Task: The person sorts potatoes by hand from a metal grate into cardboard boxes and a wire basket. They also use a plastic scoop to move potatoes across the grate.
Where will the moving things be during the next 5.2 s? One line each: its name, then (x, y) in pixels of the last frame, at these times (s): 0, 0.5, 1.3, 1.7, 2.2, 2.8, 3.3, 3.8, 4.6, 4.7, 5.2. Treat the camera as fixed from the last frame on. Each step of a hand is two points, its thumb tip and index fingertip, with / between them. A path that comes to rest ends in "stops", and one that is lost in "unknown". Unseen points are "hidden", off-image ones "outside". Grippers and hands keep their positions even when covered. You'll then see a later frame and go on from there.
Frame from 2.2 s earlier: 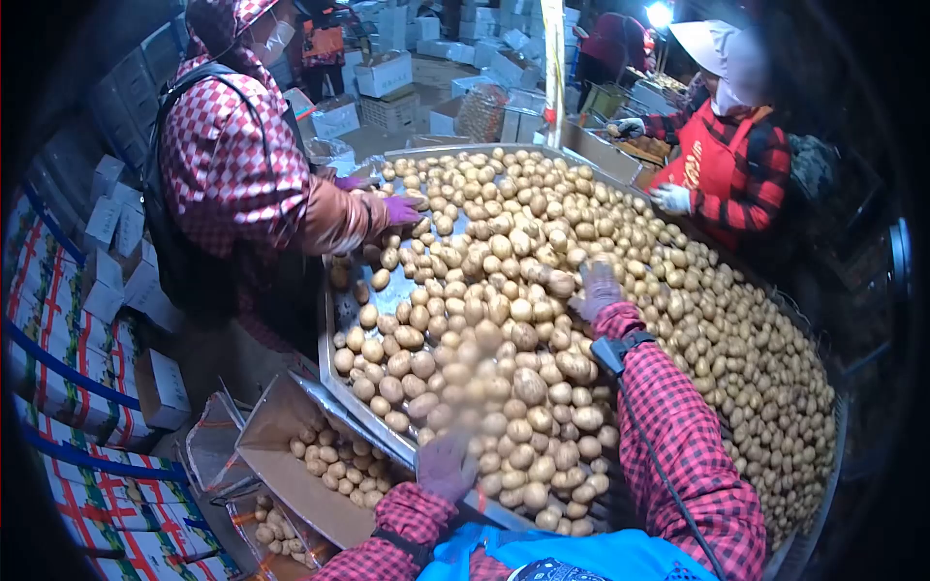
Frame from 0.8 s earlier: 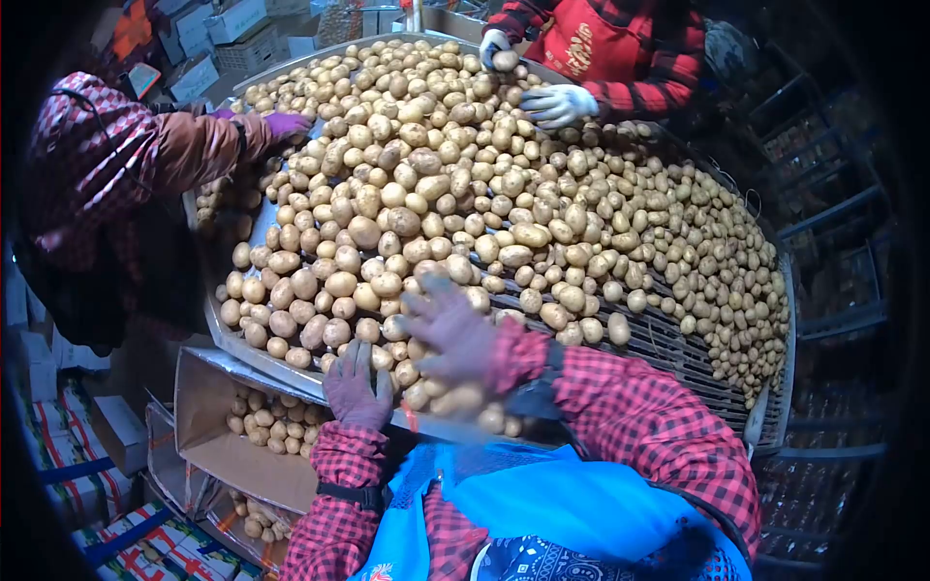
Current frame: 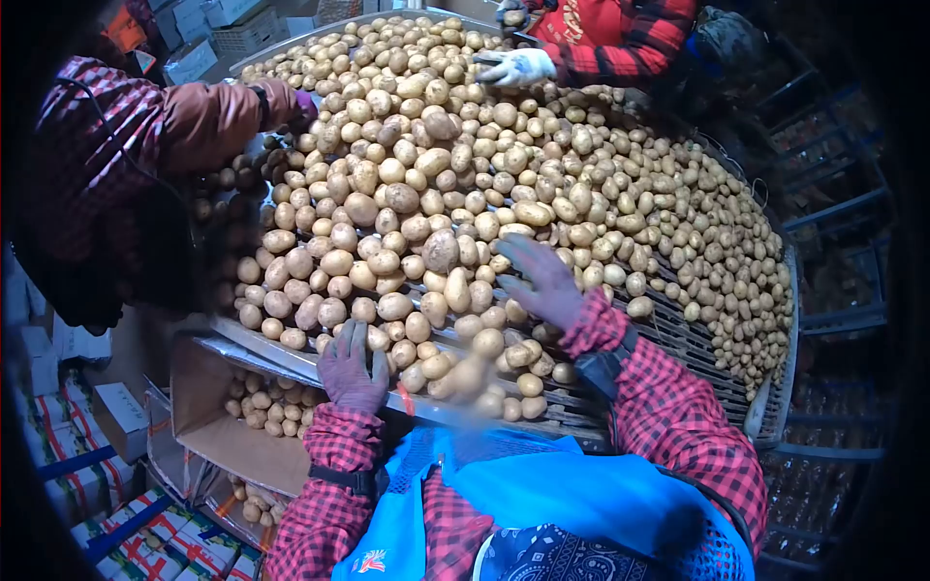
large speckled potato: (442, 251) (433, 282) (383, 419) (388, 425) (328, 461) hidden hidden hidden hidden hidden hidden
round brownish potato: hidden hidden (399, 199) (381, 326) (296, 425) hidden hidden hidden hidden hidden hidden
left hand: (380, 357)/(364, 322) (367, 365)/(349, 327) (359, 384)/(378, 363) (354, 386)/(386, 356) (290, 435)/(311, 407) (232, 526)/(231, 519) (354, 388)/(349, 364) (373, 379)/(368, 356) (370, 400)/(363, 378) (366, 407)/(358, 384) (343, 415)/(357, 380)
right hand: (507, 284)/(506, 242) (436, 279)/(427, 266) (389, 188)/(385, 181) (402, 261)/(354, 303) (357, 386)/(341, 377) (396, 362)/(381, 359) (352, 263)/(350, 215) (455, 297)/(443, 254) (355, 213)/(351, 205) (357, 215)/(356, 203) (348, 293)/(319, 325)

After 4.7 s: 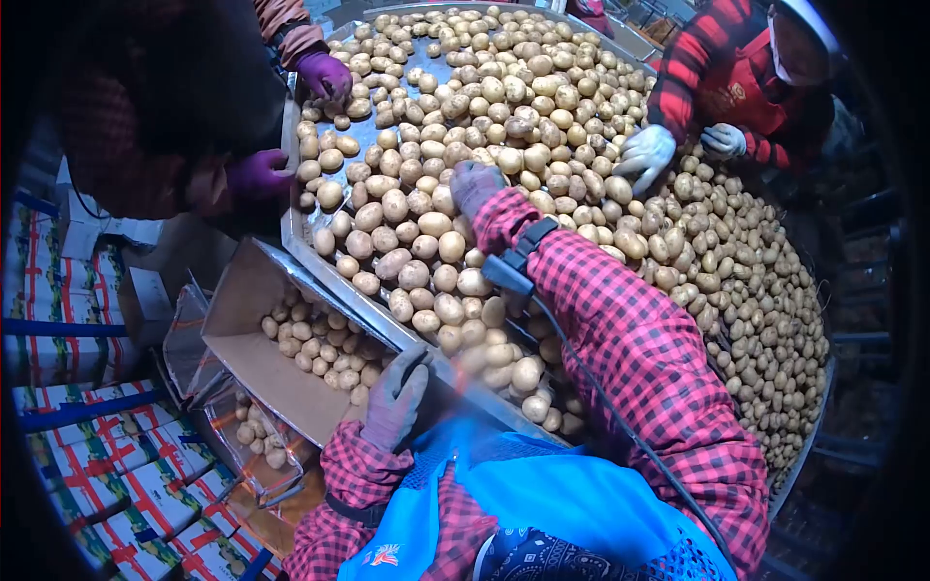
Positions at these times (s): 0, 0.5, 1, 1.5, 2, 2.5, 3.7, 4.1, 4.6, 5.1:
oval tan potato: hidden (437, 273) (406, 332) (230, 443) hidden hidden hidden hidden hidden hidden
oval pale potato: hidden (448, 330) (369, 409) (245, 466) hidden hidden hidden hidden hidden hidden
oblong brownish potato: hidden hidden hidden hidden hidden hidden hidden hidden (501, 440) (532, 468)
left hand: (422, 373)/(420, 348) (400, 373)/(424, 343) (346, 390)/(374, 369) (228, 449)/(226, 436) (263, 417)/(270, 398) (351, 376)/(385, 353) (287, 407)/(286, 387) (356, 420)/(355, 395) (488, 439)/(514, 419) (540, 472)/(516, 432)
right hand: (464, 187)/(465, 176) (449, 256)/(406, 278) (369, 388)/(353, 339) (427, 391)/(413, 357) (394, 281)/(389, 260) (392, 334)/(382, 304) (565, 379)/(578, 344) (522, 332)/(538, 289) (559, 384)/(565, 333) (568, 274)/(561, 242)

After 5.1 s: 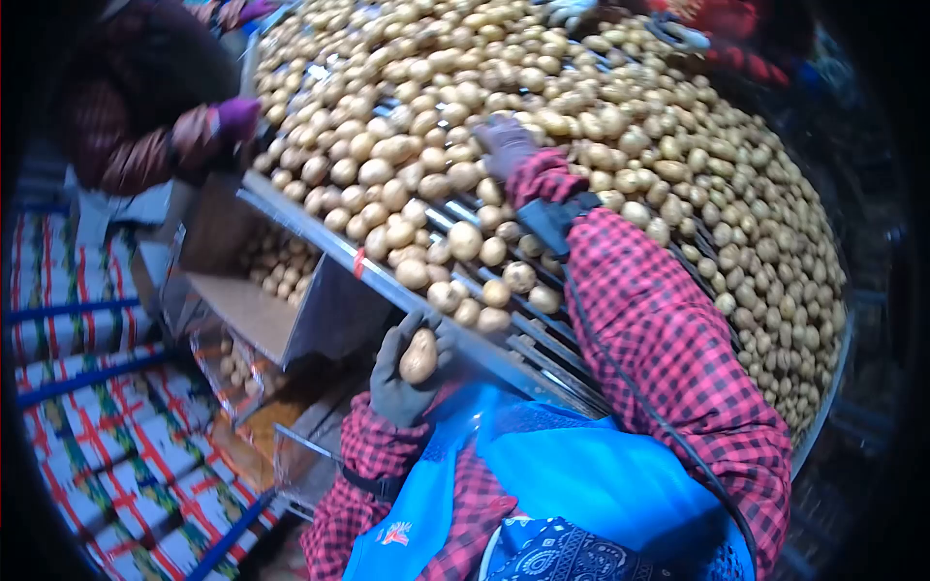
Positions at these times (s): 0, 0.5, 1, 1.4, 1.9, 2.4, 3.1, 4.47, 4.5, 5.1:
oblong brownish potato: (418, 356) (431, 389) (407, 384) (372, 401) hidden hidden hidden hidden hidden hidden
oblong yellow potato: hidden (434, 364) (385, 381) (373, 362) hidden hidden hidden hidden hidden hidden
round blemished potato: hidden hidden hidden hidden hidden hidden hidden (329, 326) (318, 326) (221, 320)
left hand: (423, 359)/(402, 312) (398, 351)/(445, 338) (355, 354)/(399, 335) (327, 378)/(349, 339) (241, 459)/(245, 449) (308, 356)/(331, 333) (402, 336)/(419, 310) (300, 341)/(313, 300) (292, 342)/(303, 301) (219, 327)/(216, 315)
right hand: (481, 158)/(469, 127) (475, 188)/(461, 148) (497, 160)/(491, 132) (407, 370)/(378, 354) (508, 280)/(510, 229) (544, 320)/(536, 289) (453, 234)/(443, 211) (375, 301)/(365, 288) (373, 299)/(364, 287) (389, 290)/(388, 278)

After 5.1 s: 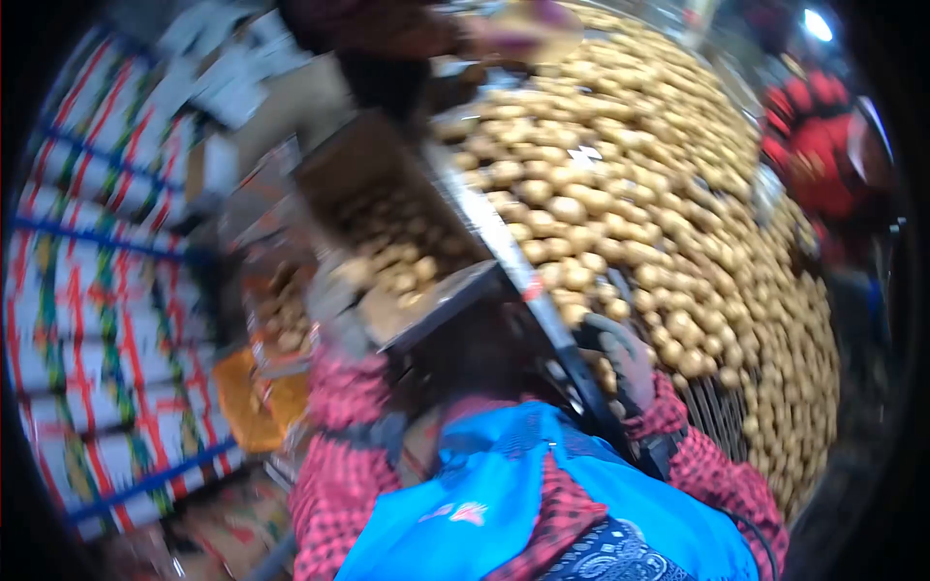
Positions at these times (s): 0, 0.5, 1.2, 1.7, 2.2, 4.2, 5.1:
white plastic scoop: (717, 571) (717, 571) (717, 571) (717, 571) (718, 569) (766, 371) outside
left hand: (349, 280)/(348, 265) (563, 298)/(550, 253) (539, 282)/(543, 246) (597, 271)/(598, 235) (729, 448)/(736, 428) (741, 371)/(747, 368) outside
right hand: (606, 337)/(587, 321) (600, 270)/(613, 227) (751, 402)/(761, 392) outside outside (781, 395)/(781, 388) outside

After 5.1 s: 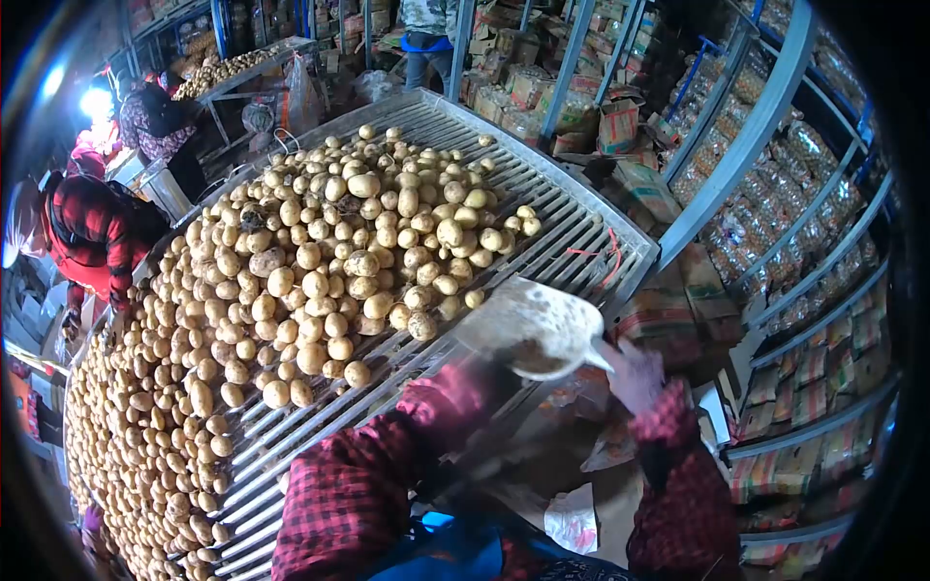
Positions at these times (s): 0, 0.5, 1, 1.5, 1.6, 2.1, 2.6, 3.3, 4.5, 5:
white plastic scoop: (535, 330) (417, 337) (252, 394) (253, 403) (304, 389) (532, 333) (366, 344) (208, 392) (476, 344) (441, 369)
left hand: (527, 332)/(535, 320) (410, 355)/(426, 339) (236, 400)/(244, 382) (253, 450)/(262, 431) (296, 438)/(308, 410) (517, 343)/(526, 328) (343, 381)/(356, 362) (211, 420)/(226, 403) (248, 555)/(260, 538) outside
right hand: (613, 365)/(596, 338) (488, 335)/(457, 310) (258, 367)/(243, 364) (287, 419)/(277, 409) (359, 410)/(347, 397) (605, 370)/(587, 349) (420, 326)/(403, 315) (223, 433)/(211, 423) (545, 414)/(544, 371) (309, 472)/(323, 442)

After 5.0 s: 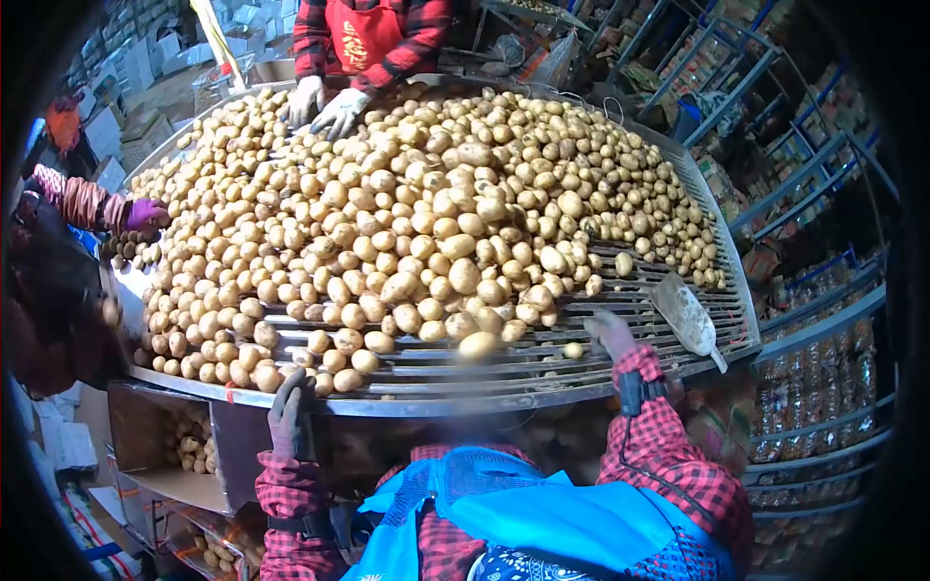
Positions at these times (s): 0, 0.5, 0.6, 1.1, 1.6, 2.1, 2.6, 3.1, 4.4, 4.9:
large pale yellow potato: (477, 346) (477, 346) (477, 346) (364, 324) (259, 409) (213, 571) hidden hidden hidden hidden
left hand: (296, 392)/(299, 372) (322, 381)/(313, 360) (315, 360)/(309, 336) (295, 354)/(271, 307) (199, 399)/(212, 378) (177, 571)/(178, 567) (208, 368)/(194, 347) (207, 332)/(190, 315) (220, 356)/(204, 339) (274, 381)/(250, 337)
right hand: (585, 324)/(591, 312) (537, 258)/(539, 238) (543, 242)/(547, 232) (337, 293)/(326, 281) (320, 295)/(302, 257) (323, 293)/(304, 257) (239, 306)/(226, 270) (187, 283)/(185, 265) (252, 241)/(251, 207) (312, 386)/(270, 367)

